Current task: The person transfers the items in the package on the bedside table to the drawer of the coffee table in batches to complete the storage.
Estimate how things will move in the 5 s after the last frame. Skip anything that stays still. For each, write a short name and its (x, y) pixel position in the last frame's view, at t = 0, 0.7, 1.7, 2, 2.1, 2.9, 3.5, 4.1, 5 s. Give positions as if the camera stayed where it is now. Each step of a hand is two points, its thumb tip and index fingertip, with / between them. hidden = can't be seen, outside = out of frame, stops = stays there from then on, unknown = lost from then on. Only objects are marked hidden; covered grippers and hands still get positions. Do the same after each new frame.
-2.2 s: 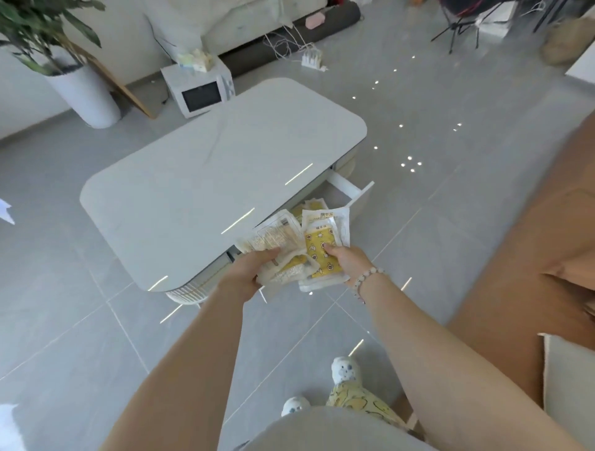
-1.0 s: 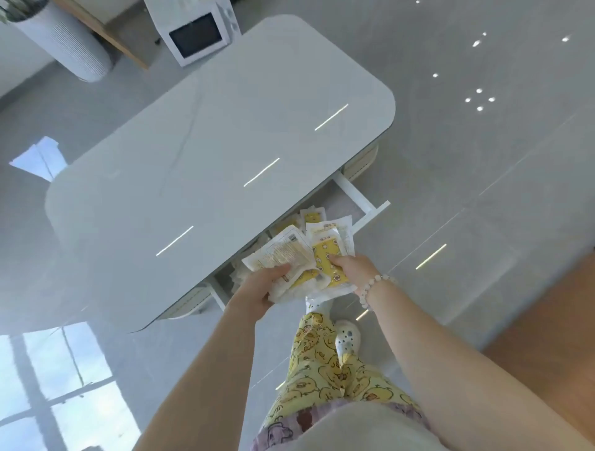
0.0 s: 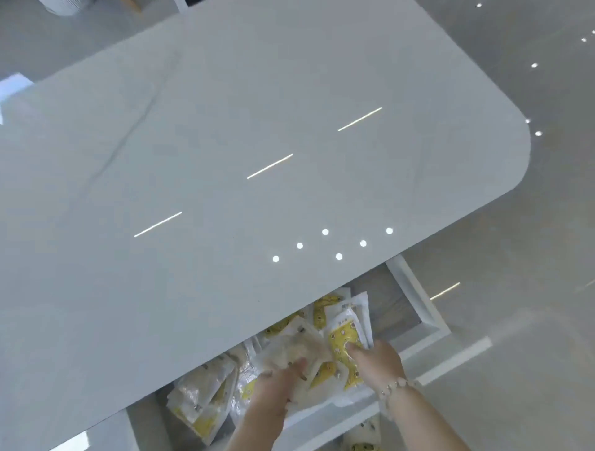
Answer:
bunch of beige-printed packets: (299, 361) (294, 339) hidden hidden hidden hidden hidden hidden hidden
bunch of yellow and white packets: (349, 342) (338, 319) hidden hidden hidden hidden hidden hidden hidden
left hand: (313, 355)/(302, 364) (300, 345)/(282, 353) unknown
right hand: (348, 341)/(358, 359) (341, 328)/(354, 322) unknown

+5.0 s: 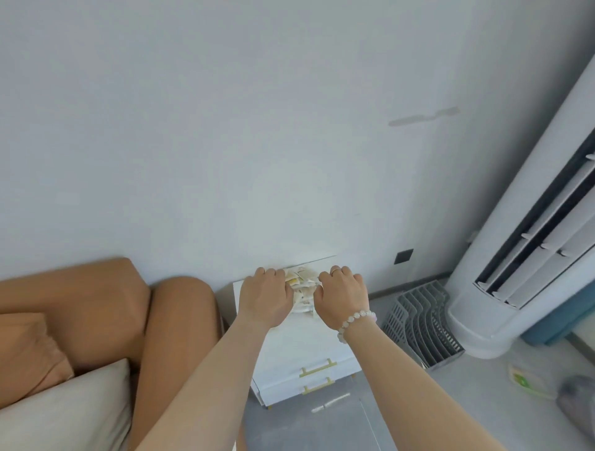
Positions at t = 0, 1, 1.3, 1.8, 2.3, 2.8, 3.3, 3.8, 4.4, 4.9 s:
bunch of yellow packets in clear wrappers: hidden (264, 304) (264, 304) (262, 301) (261, 304) (256, 308) (254, 315) (255, 328) (295, 292) (331, 227)
stack of yellow patterned packets: hidden (325, 305) (325, 305) (325, 303) (326, 305) (327, 306) (330, 308) (341, 314) (345, 290) (376, 240)
left hand: (285, 276)/(279, 280) (266, 276)/(263, 283) (265, 286)/(263, 292) (274, 295)/(253, 304) (269, 301)/(249, 309) (263, 304)/(243, 309) (256, 309)/(247, 316) (260, 327)/(253, 329) (301, 295)/(299, 292) (334, 229)/(332, 227)
right hand: (321, 279)/(322, 279) (324, 265)/(324, 266) (319, 297)/(327, 281) (310, 314)/(322, 290) (324, 310)/(322, 289) (325, 311)/(323, 292) (331, 313)/(330, 294) (338, 317)/(341, 312) (341, 288)/(340, 287) (372, 236)/(372, 235)

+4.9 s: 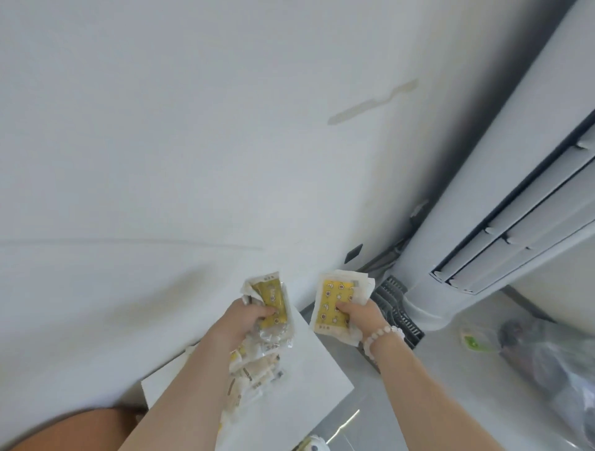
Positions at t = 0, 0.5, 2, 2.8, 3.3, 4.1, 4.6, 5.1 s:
bunch of yellow packets in clear wrappers: (270, 309) (382, 339) hidden hidden hidden hidden hidden hidden
stack of yellow patterned packets: (338, 304) (443, 360) hidden hidden hidden hidden hidden hidden
left hand: (275, 312)/(271, 309) (390, 345)/(394, 344) unknown
right hand: (333, 305)/(333, 301) (444, 360)/(446, 356) unknown

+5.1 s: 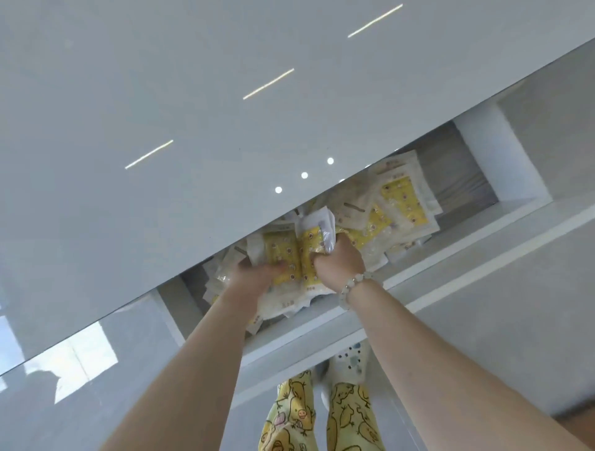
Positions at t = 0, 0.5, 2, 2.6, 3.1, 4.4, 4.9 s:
left hand: (289, 259)/(265, 259) (283, 249)/(249, 251) unknown
right hand: (315, 251)/(321, 247) (325, 242)/(338, 235) unknown

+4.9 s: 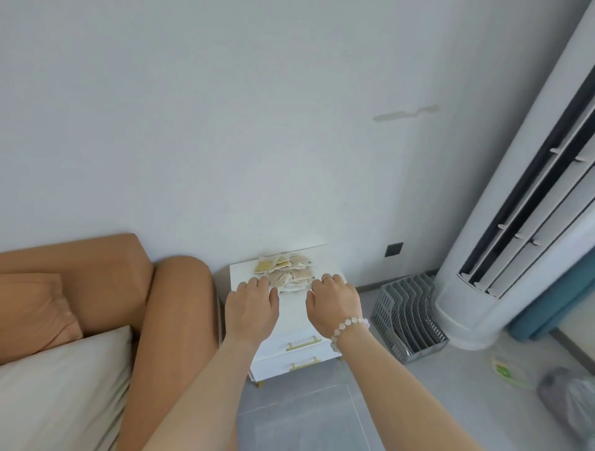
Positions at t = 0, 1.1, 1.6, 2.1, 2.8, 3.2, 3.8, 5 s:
stack of packets with printed backs: (266, 265) (266, 265) (266, 265) (263, 266) (266, 267) (266, 264) (266, 264) (292, 222)
stack of yellow and white packets: hidden (284, 258) (284, 258) (291, 260) (284, 261) (279, 261) (281, 260) (309, 219)
left hand: (268, 300)/(263, 299) (277, 244)/(273, 242) (276, 249)/(263, 250) (290, 258)/(270, 260) (265, 267)/(264, 270) (264, 266)/(265, 268) (265, 266)/(266, 268) (295, 229)/(298, 229)
right hand: (311, 284)/(316, 288) (305, 219)/(308, 226) (297, 256)/(306, 245) (285, 271)/(295, 256) (292, 265)/(286, 253) (291, 263)/(276, 256) (286, 257)/(276, 254) (309, 213)/(316, 222)

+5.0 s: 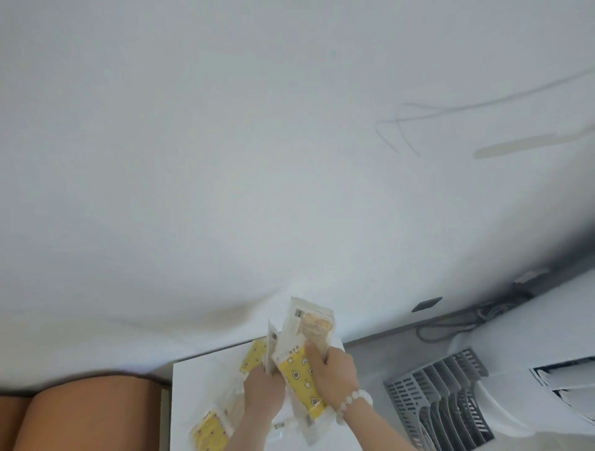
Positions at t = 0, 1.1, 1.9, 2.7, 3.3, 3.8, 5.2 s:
stack of packets with printed backs: (271, 347) (414, 423) outside hidden hidden hidden hidden
stack of yellow and white packets: (305, 367) outside hidden hidden hidden hidden hidden
left hand: (275, 367)/(282, 378) (422, 436)/(420, 422) outside unknown
right hand: (305, 338)/(320, 370) outside unknown

